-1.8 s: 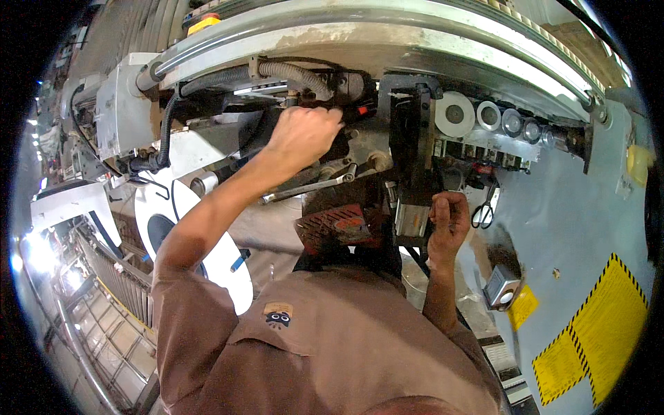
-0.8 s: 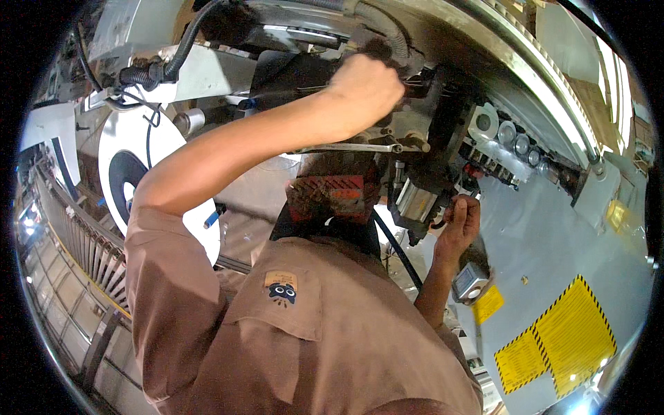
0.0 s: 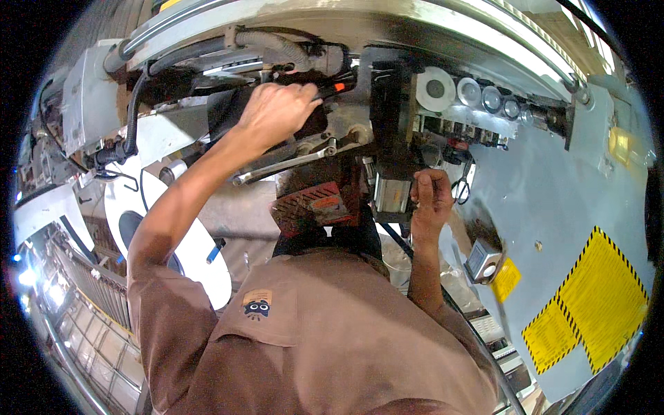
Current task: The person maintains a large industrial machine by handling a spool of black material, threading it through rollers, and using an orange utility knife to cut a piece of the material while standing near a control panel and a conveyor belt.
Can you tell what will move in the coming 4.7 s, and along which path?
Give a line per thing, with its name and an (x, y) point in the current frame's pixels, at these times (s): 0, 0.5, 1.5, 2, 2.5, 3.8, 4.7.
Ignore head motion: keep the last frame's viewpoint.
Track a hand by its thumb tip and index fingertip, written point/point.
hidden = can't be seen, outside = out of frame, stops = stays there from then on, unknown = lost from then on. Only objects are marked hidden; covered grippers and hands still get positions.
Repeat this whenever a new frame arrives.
orange and black utility knife: (335, 88) (307, 88) (215, 189) (226, 186) (221, 182) (222, 196) (317, 204)
left hand: (317, 104)/(300, 100) (284, 105)/(272, 95) (213, 213)/(204, 211) (223, 210)/(214, 204) (218, 207)/(210, 201) (221, 219)/(214, 214) (295, 231)/(291, 217)
right hand: (425, 176)/(419, 177) (416, 169)/(418, 168) (402, 102)/(409, 91) (389, 132)/(386, 122) (379, 101)/(375, 104) unknown

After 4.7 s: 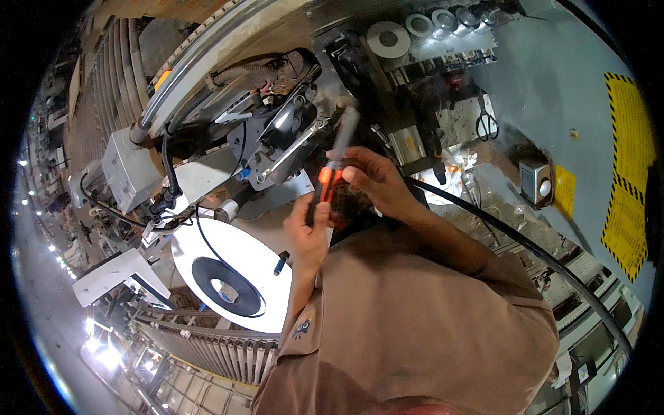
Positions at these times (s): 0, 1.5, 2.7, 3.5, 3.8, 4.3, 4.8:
orange and black utility knife: (331, 172) (380, 147) (392, 63) stops
left hand: (322, 203)/(319, 196) (373, 165)/(361, 154) (382, 57)/(374, 60) (385, 57)/(377, 57) (387, 53)/(379, 52) (385, 53)/(375, 51) (380, 59)/(374, 56)
right hand: (347, 172)/(335, 161) (391, 126)/(387, 129) (380, 90)/(389, 67) (379, 88)/(384, 66) (378, 91)/(382, 71) (383, 89)/(392, 66) (379, 95)/(388, 66)

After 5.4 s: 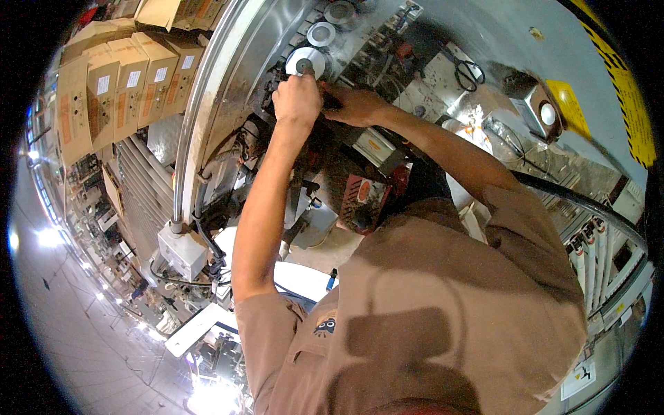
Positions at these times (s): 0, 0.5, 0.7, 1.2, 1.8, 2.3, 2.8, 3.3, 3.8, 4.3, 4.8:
orange and black utility knife: (323, 88) (323, 87) (323, 87) (323, 87) (321, 85) (322, 85) (322, 84) (322, 84) (322, 83) (319, 82) (332, 108)
left hand: (309, 86)/(304, 84) (308, 86)/(303, 86) (310, 85)/(305, 86) (308, 86)/(305, 84) (311, 88)/(303, 88) (310, 92)/(302, 93) (309, 92)/(303, 93) (311, 92)/(302, 89) (315, 94)/(302, 88) (316, 89)/(299, 87) (330, 120)/(313, 115)
right hand: (321, 117)/(321, 86) (323, 116)/(324, 84) (323, 115)/(323, 86) (321, 115)/(321, 88) (320, 115)/(319, 88) (319, 116)/(319, 88) (321, 115)/(322, 86) (323, 114)/(323, 86) (324, 112)/(323, 85) (324, 110)/(323, 84) (344, 99)/(341, 88)

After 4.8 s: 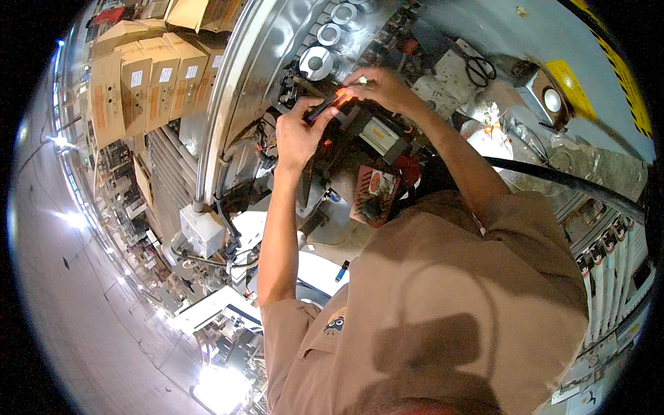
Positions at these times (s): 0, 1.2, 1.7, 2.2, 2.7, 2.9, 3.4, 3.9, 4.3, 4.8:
orange and black utility knife: (336, 100) (321, 94) (322, 84) stops
left hand: (332, 109)/(319, 105) (315, 105)/(306, 105) (314, 86)/(306, 93) stops
right hand: (348, 92)/(346, 82) (320, 40)/(326, 33) (331, 101)/(335, 85) (317, 105)/(322, 84) (316, 105)/(318, 85) (317, 106)/(326, 82) stops

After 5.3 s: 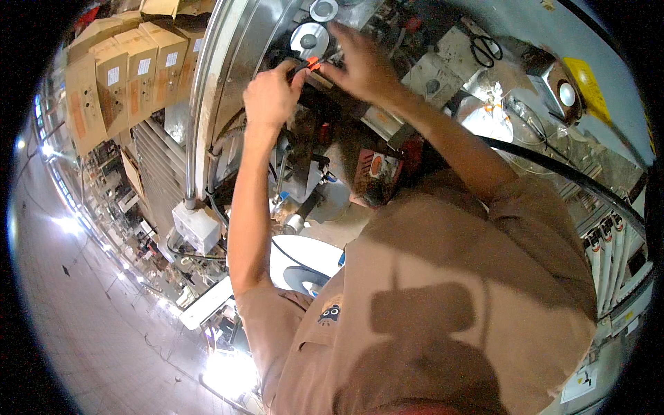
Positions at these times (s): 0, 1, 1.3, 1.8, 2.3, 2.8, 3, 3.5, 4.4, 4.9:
orange and black utility knife: (311, 64) (322, 68) (321, 63) (318, 59) (317, 60) (316, 61) (316, 61) (315, 62) (298, 73) (315, 62)
left hand: (308, 71)/(293, 68) (314, 79)/(301, 73) (314, 69)/(302, 71) (306, 63)/(302, 66) (306, 64)/(302, 66) (307, 62)/(303, 65) (310, 58)/(305, 60) (311, 64)/(300, 66) (296, 83)/(278, 80) (308, 64)/(300, 67)
right hand: (325, 69)/(332, 29) outside (329, 42)/(332, 30) (321, 95)/(322, 60) (319, 100)/(327, 54) (317, 97)/(326, 55) (315, 100)/(322, 62) (319, 97)/(324, 56) outside (329, 85)/(322, 54)

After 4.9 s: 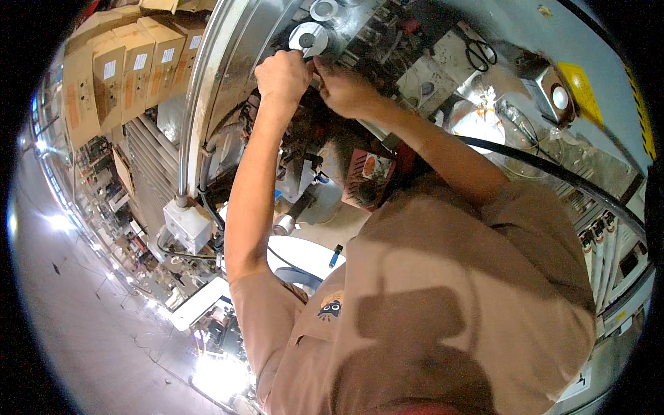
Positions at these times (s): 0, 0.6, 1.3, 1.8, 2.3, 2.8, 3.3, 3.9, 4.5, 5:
orange and black utility knife: (309, 63) (312, 61) (312, 62) (312, 62) (309, 63) (312, 61) (312, 62) (310, 62) (313, 60) (299, 73)
left hand: (302, 65)/(294, 67) (300, 60)/(294, 65) (299, 62)/(294, 66) (301, 62)/(294, 66) (296, 65)/(291, 68) (299, 61)/(294, 65) (300, 63)/(294, 66) (307, 62)/(293, 68) (309, 72)/(288, 72) (297, 80)/(278, 80)
right hand: (323, 86)/(316, 55) (314, 95)/(321, 54) (314, 96)/(320, 56) (314, 97)/(320, 54) (312, 101)/(317, 57) (312, 99)/(319, 57) (311, 101)/(320, 59) (310, 99)/(319, 57) (342, 39)/(336, 44) outside

